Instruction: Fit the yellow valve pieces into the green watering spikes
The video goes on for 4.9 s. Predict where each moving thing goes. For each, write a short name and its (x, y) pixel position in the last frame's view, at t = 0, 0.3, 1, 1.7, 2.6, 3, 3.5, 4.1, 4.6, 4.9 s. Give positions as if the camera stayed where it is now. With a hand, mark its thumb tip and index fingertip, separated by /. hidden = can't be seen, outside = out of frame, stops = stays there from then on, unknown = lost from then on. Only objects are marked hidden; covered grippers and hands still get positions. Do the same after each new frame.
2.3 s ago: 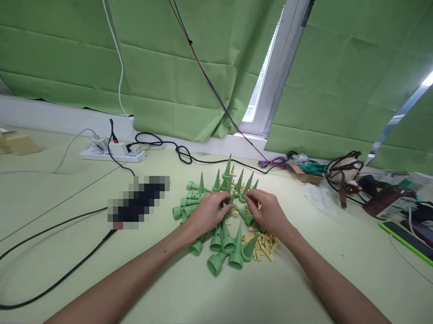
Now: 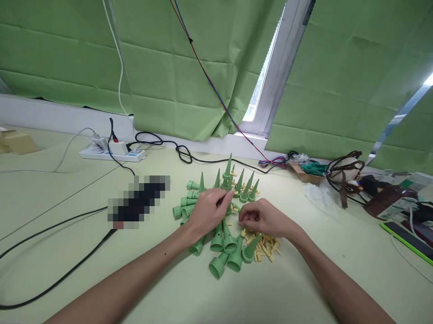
green watering spike: (228, 204) (228, 209) (232, 207) (230, 204) (233, 202) (228, 199) (230, 199) (225, 195) stops
yellow valve piece: (241, 222) (243, 206) (241, 207) (237, 199) (241, 198) (245, 194) (245, 193) (243, 194) (242, 194) (239, 196)
left hand: (234, 193)/(223, 210) (243, 207)/(239, 212) (243, 210)/(245, 210) (238, 202)/(236, 206) (236, 199)/(238, 204) (232, 194)/(232, 197) (234, 205)/(231, 205) (229, 190)/(224, 198) (230, 190)/(226, 197) (233, 191)/(231, 197)
right hand: (243, 223)/(242, 226) (243, 198)/(244, 201) (244, 196)/(241, 198) (242, 207)/(236, 200) (244, 202)/(240, 198) (248, 196)/(244, 196) (248, 196)/(245, 196) (246, 196)/(244, 196) (246, 196)/(242, 196) (244, 198)/(239, 198)

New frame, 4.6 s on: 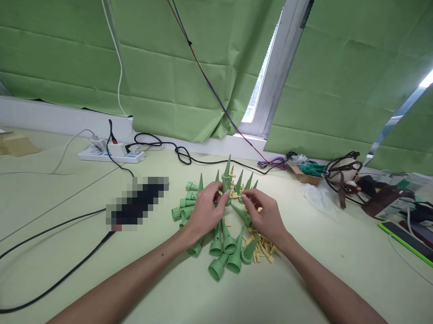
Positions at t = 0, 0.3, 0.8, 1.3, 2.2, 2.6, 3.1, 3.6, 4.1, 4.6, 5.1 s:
green watering spike: (224, 198) (226, 198) (229, 196) (230, 204) (230, 204) (230, 204) (230, 205) (232, 208) (229, 200) (231, 205) (231, 206)
yellow valve piece: (241, 195) (238, 197) (239, 199) (240, 201) (240, 200) (240, 201) (240, 201) (241, 204) (238, 197) (240, 203) (241, 203)
left hand: (229, 191)/(225, 199) (232, 192)/(229, 198) (237, 200)/(237, 197) (238, 205)/(242, 204) (237, 204)/(241, 204) (237, 204)/(240, 205) (237, 205)/(240, 207) (238, 208)/(242, 210) (235, 200)/(238, 201) (237, 205)/(241, 207) (238, 206)/(241, 207)
right hand: (244, 198)/(241, 197) (242, 199)/(238, 199) (244, 198)/(240, 200) (242, 199)/(245, 210) (243, 198)/(240, 204) (243, 200)/(240, 205) (243, 199)/(242, 207) (243, 196)/(247, 215) (242, 199)/(239, 197) (242, 198)/(248, 211) (243, 197)/(249, 213)

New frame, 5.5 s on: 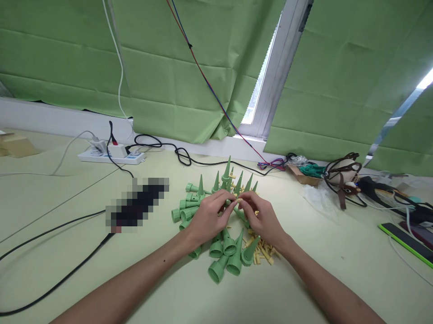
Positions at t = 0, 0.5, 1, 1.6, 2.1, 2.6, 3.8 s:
green watering spike: (229, 202) (231, 209) (233, 210) (231, 207) stops
left hand: (235, 203)/(239, 203) (239, 209)/(241, 211) (239, 211)/(244, 211) (234, 207)/(244, 201) (237, 208)/(243, 206) stops
right hand: (242, 202)/(238, 202) (243, 199)/(250, 214) (245, 197)/(254, 214) (243, 200)/(242, 206) (244, 199)/(249, 213) (244, 198)/(241, 202) (243, 201)/(240, 202)

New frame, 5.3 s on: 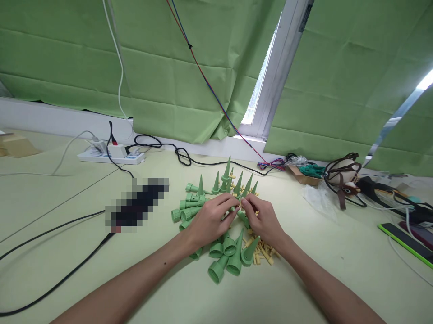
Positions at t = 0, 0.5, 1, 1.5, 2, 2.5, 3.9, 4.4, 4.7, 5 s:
green watering spike: (232, 209) (233, 210) (230, 208) (231, 208) (232, 210) (233, 211) (231, 205) (235, 207) (236, 205) (240, 202)
left hand: (237, 209)/(242, 210) (236, 210)/(243, 211) (236, 207)/(241, 208) (237, 208)/(242, 209) (237, 210)/(241, 211) (236, 211)/(239, 215) (239, 206)/(240, 206) (234, 214)/(242, 205) (233, 215)/(243, 204) (240, 210)/(240, 199)
right hand: (244, 201)/(248, 213) (243, 199)/(251, 216) (243, 201)/(241, 206) (243, 201)/(241, 207) (243, 202)/(243, 211) (242, 202)/(247, 213) (245, 196)/(250, 210) (237, 211)/(234, 208) (239, 209)/(239, 214) (246, 201)/(250, 209)

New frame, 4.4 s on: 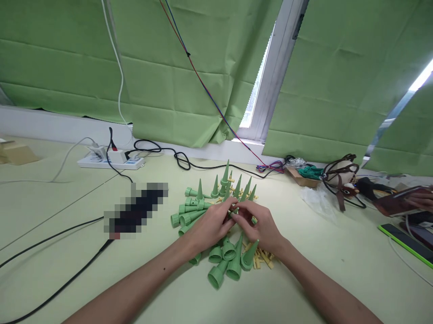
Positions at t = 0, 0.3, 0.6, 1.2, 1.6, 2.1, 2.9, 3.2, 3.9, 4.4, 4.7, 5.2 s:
green watering spike: (233, 211) (235, 208) (239, 206) (244, 202) (242, 204) (240, 206) (238, 202) stops
green watering spike: (243, 222) (243, 222) (243, 222) (243, 222) (243, 222) (243, 222) (243, 222) (243, 222) (239, 219) (241, 217) (237, 206) (232, 207)
yellow valve piece: (237, 210) (239, 207) (242, 205) (248, 201) hidden hidden hidden hidden hidden hidden hidden hidden
left hand: (233, 218)/(241, 208) (232, 219)/(242, 207) (239, 214)/(239, 203) (232, 208)/(234, 207) (230, 207)/(232, 207) (231, 207)/(232, 208) (232, 208)/(233, 208) (232, 209)/(233, 209) (231, 209)/(233, 210) (231, 208)/(233, 210) (234, 204)/(234, 210) (234, 201)/(228, 213)
right hand: (236, 215)/(233, 212) (238, 213)/(238, 218) (244, 204)/(248, 213) (247, 200)/(249, 202) (244, 201)/(247, 207) (243, 200)/(248, 210) (246, 199)/(241, 195) (247, 199)/(243, 196) (237, 223)/(244, 222) (241, 219)/(239, 215) (238, 210)/(238, 209) (234, 215)/(231, 208)

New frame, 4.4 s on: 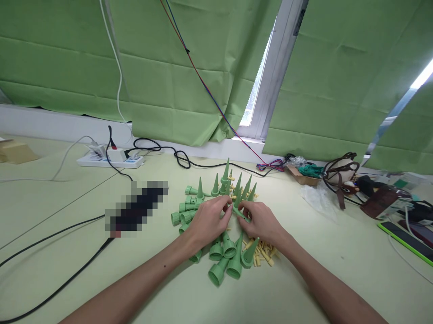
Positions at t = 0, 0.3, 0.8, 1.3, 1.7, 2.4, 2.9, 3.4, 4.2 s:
green watering spike: (241, 215) (237, 204) (233, 205) (232, 207) stops
left hand: (231, 206)/(234, 209) (234, 202)/(235, 208) (235, 199)/(228, 211) (233, 196)/(227, 209) (231, 193)/(225, 204) (236, 204)/(229, 210) (230, 210)/(226, 215) (232, 205)/(229, 211) (231, 199)/(229, 198)
right hand: (241, 217)/(240, 214) (239, 208)/(238, 208) (235, 213)/(231, 206) (235, 212)/(232, 208) (233, 218)/(231, 205) (241, 203)/(238, 204) (233, 223)/(238, 229) (233, 233)/(230, 232) (236, 232)/(234, 231)

